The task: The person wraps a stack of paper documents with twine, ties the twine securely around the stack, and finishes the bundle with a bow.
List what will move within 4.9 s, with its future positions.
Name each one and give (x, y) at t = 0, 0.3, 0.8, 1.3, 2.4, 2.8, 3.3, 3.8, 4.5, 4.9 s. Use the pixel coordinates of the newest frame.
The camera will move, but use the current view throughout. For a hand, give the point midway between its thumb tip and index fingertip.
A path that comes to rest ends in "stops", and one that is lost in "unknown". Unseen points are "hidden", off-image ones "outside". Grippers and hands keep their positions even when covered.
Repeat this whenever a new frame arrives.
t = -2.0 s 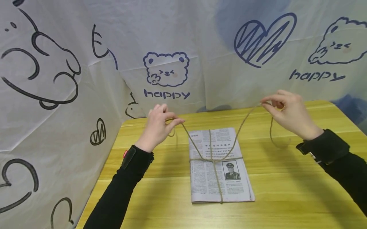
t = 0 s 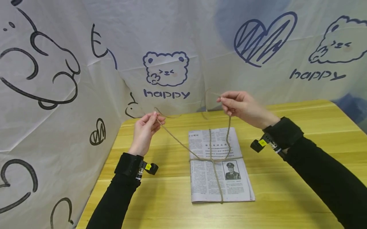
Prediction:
left hand: (158, 114) (160, 114) (171, 109) (189, 106) (200, 120) (194, 121) (197, 127) (210, 129) (210, 132) (207, 131)
right hand: (218, 104) (222, 120) (220, 120) (215, 118) (215, 116) (216, 116) (217, 116) (216, 115) (215, 115) (217, 121)

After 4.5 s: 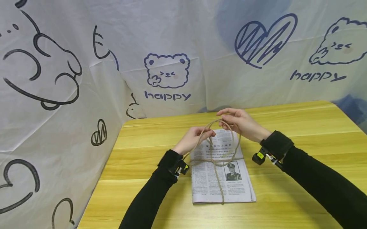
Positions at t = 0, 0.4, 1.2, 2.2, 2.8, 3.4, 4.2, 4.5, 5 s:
left hand: (211, 133) (208, 132) (203, 133) (198, 134) (189, 138) (176, 145) (146, 154) (161, 148) (191, 158)
right hand: (216, 116) (218, 122) (221, 124) (233, 114) (250, 107) (293, 108) (295, 128) (271, 131) (220, 150)

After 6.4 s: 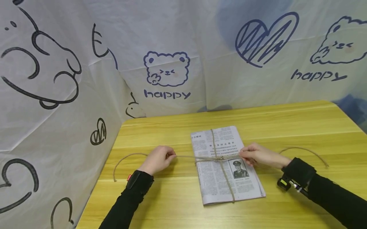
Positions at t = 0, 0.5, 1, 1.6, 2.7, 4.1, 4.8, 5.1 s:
left hand: (176, 155) (213, 175) (216, 179) (212, 161) (215, 153) (195, 160) (196, 155) (186, 150)
right hand: (237, 157) (227, 162) (234, 156) (235, 159) (230, 152) (240, 159) (240, 158) (247, 148)

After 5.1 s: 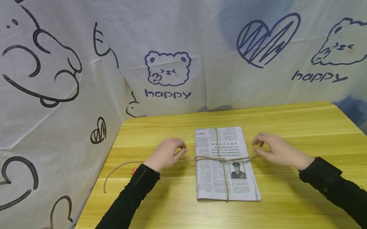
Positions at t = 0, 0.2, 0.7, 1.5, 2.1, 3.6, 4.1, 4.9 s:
left hand: (186, 149) (181, 154) (189, 161) (202, 143) (204, 138) (194, 144) (200, 145) (207, 134)
right hand: (247, 148) (250, 153) (249, 157) (251, 156) (255, 155) (256, 155) (261, 156) (262, 141)

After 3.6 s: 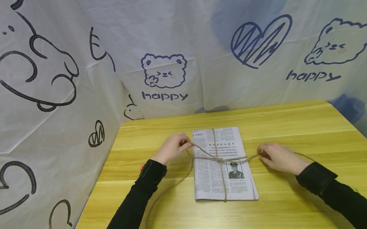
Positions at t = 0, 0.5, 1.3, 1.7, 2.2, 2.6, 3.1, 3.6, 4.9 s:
left hand: (191, 145) (197, 146) (204, 135) (201, 135) (199, 137) (198, 137) (201, 131) (202, 131) (188, 135)
right hand: (253, 155) (258, 156) (259, 140) (250, 130) (211, 121) (213, 136) (210, 134) (212, 134) (223, 134)

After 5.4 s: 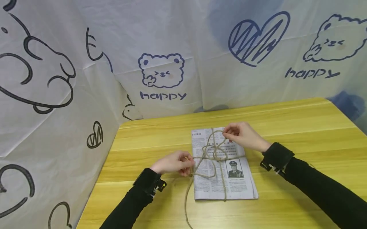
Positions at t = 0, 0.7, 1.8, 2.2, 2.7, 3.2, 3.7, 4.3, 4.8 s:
left hand: (192, 162) (204, 131) (203, 130) (199, 128) (191, 127) (195, 131) (196, 131) (197, 133) (199, 133)
right hand: (221, 134) (218, 133) (209, 164) (225, 160) (258, 173) (244, 165) (232, 173) (219, 148) (216, 151)

